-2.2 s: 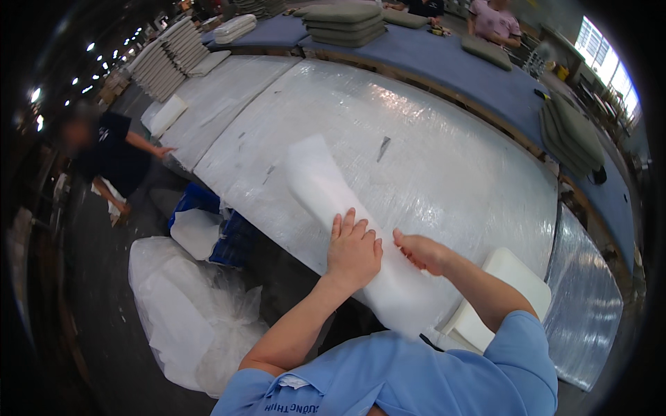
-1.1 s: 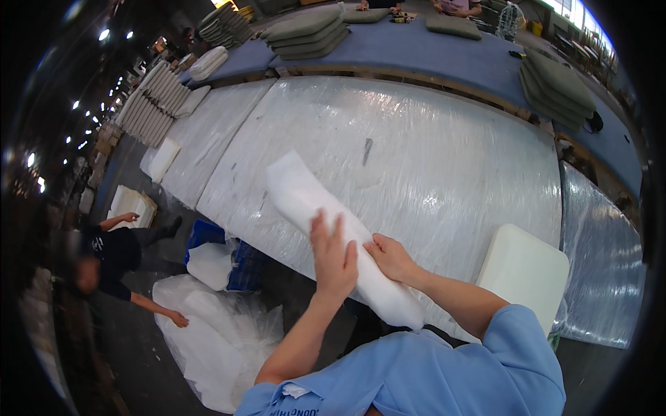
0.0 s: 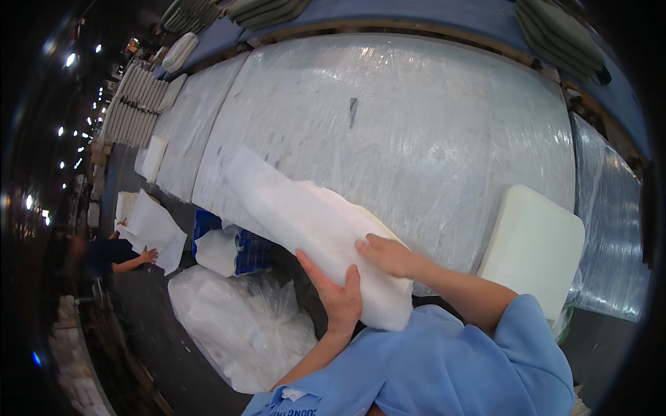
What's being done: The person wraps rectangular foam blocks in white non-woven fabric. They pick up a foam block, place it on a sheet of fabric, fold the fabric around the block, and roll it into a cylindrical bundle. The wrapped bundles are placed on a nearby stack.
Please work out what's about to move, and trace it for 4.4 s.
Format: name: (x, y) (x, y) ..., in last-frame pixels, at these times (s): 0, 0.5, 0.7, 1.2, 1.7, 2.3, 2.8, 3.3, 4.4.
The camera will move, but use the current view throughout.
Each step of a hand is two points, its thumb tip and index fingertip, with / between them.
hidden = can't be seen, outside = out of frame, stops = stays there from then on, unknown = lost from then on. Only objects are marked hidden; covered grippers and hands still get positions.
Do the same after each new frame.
foam block wrapped in white fabric: (325, 237) (328, 235) (322, 237) (323, 243) (326, 248) (324, 257) (329, 244) (326, 260) (330, 249)
left hand: (351, 271)/(300, 253) (351, 268)/(300, 251) (349, 269)/(297, 254) (327, 259)/(285, 244) (307, 245)/(266, 228) (287, 233)/(265, 220) (286, 224)/(261, 208) (280, 230)/(263, 216) (274, 212)/(262, 197)
right hand: (358, 245)/(366, 248) (357, 228)/(356, 220) (340, 235)/(345, 229) (315, 224)/(323, 231) (343, 219)/(351, 222) (293, 220)/(308, 225) (340, 206)/(348, 203) (265, 208)/(280, 207) (315, 188)/(325, 187)

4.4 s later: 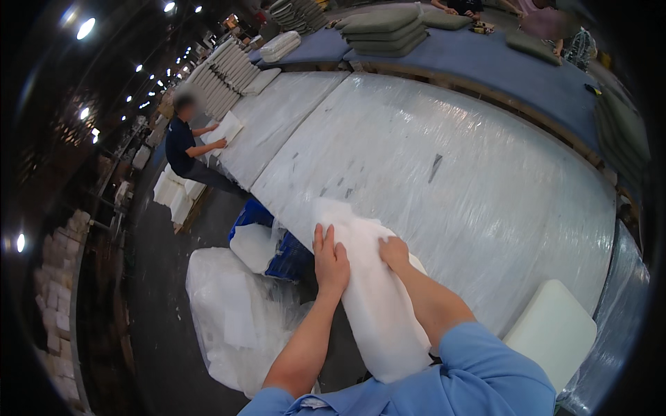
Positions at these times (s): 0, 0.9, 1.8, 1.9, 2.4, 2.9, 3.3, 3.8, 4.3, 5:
foam block wrapped in white fabric: (373, 293) (373, 296) (388, 286) (386, 287) (390, 286) (395, 284) (416, 286) (451, 279) (399, 284) (373, 305)
left hand: (338, 244)/(330, 227) (335, 241)/(325, 225) (400, 304)/(407, 272) (406, 327)/(418, 296) (410, 315)/(418, 281) (421, 309)/(429, 274) (407, 335)/(435, 318) (405, 258)/(419, 227) (362, 276)/(374, 243) (333, 277)/(314, 236)
right hand: (375, 233)/(382, 235) (380, 262)/(379, 254) (413, 318)/(415, 313) (406, 317)/(411, 314) (418, 300)/(415, 300) (417, 294)/(422, 296) (469, 297)/(466, 295) (475, 324)/(497, 286) (369, 279)/(413, 254) (326, 262)/(343, 276)

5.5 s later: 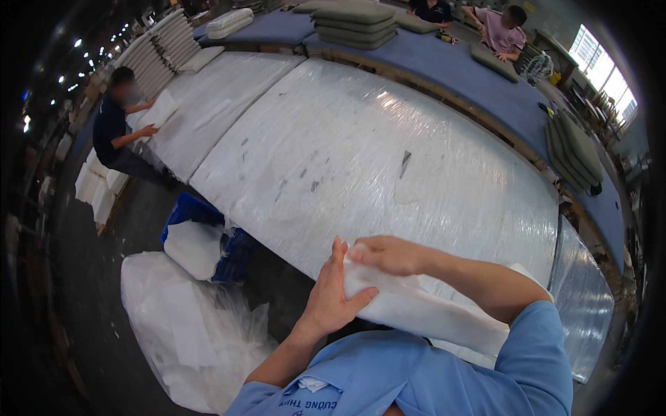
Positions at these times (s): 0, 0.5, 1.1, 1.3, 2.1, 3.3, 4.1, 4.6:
foam block wrapped in white fabric: (421, 306) (414, 308) (422, 313) (423, 316) (426, 315) (434, 313) (452, 310) (451, 294)
white fabric scrap: hidden hidden hidden hidden hidden hidden (532, 284) (499, 387)
left hand: (372, 292)/(333, 238) (371, 303)/(330, 245) (383, 295)/(397, 277) (383, 293)/(401, 268) (417, 320)/(431, 297) (472, 340)/(493, 316) (460, 336)/(471, 301) (446, 287)/(453, 254)
right hand: (351, 258)/(354, 263) (361, 257)/(357, 257) (406, 295)/(416, 285) (398, 294)/(405, 297) (434, 297)/(435, 298) (476, 304)/(472, 308) (536, 280)/(526, 277) (509, 390)/(511, 388)

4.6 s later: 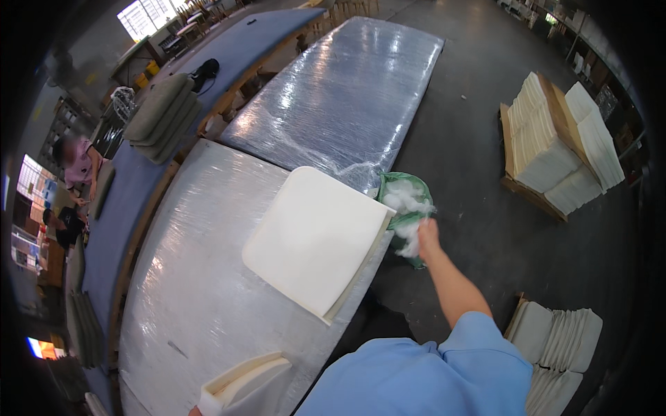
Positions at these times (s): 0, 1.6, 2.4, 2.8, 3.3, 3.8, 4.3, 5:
foam block wrapped in white fabric: (245, 393) (260, 414) outside outside outside (231, 377) (244, 378) outside
left hand: outside/(205, 404) outside outside/(199, 412) outside outside (275, 395)/(259, 393) outside/(210, 402) (220, 414)/(206, 412)
right hand: (419, 221)/(417, 217) (391, 198)/(392, 197) (238, 412)/(231, 400) (243, 384)/(252, 383) outside (247, 369)/(217, 342) (330, 329)/(309, 300) (257, 382)/(237, 350)

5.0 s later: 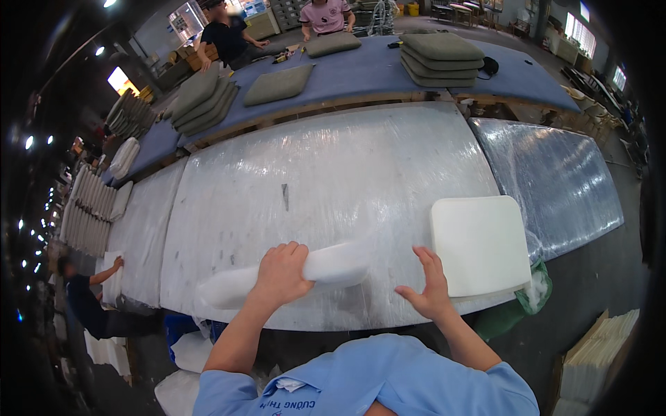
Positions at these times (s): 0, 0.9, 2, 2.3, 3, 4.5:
foam block wrapped in white fabric: (291, 276) (286, 286) (315, 274) (312, 274) (303, 280) (286, 305)
left hand: (309, 277)/(301, 263) (340, 272)/(325, 237) (339, 273)/(306, 244) (337, 268)/(304, 238) (346, 275)/(306, 244) (323, 289)/(302, 282)
right hand: (397, 288)/(414, 251) (324, 251)/(330, 254) (345, 251)/(328, 249) (337, 269)/(325, 267) (323, 272)/(309, 271) (312, 277)/(322, 282)

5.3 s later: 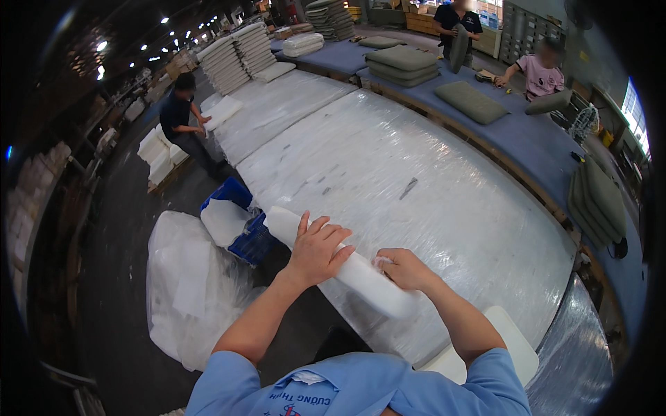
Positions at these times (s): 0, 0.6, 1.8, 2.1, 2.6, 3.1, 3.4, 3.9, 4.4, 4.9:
foam block wrapped in white fabric: (341, 264) (343, 252) (340, 244) (342, 251) (339, 249) (340, 249) (341, 246) (337, 240) stops
white fabric scrap: (381, 263) (376, 246) (358, 232) (361, 236) (335, 225) (328, 215) (342, 217) (319, 206) (340, 193) (344, 205)
left hand: (352, 245)/(348, 234) (357, 238)/(349, 240) (313, 217)/(309, 209) (314, 215)/(309, 215) (314, 214)/(310, 217) (311, 206)/(313, 210) (284, 196)/(302, 188) (281, 194)/(294, 181) (308, 205)/(306, 185) (295, 204)/(294, 184)
right hand: (375, 262)/(377, 268) (369, 246)/(377, 255) (353, 230)/(359, 232) (355, 237)/(361, 244) (329, 225)/(336, 228) (321, 216)/(329, 219) (335, 218)/(341, 224) (314, 205)/(316, 215) (331, 194)/(339, 202) (343, 207)/(339, 205)

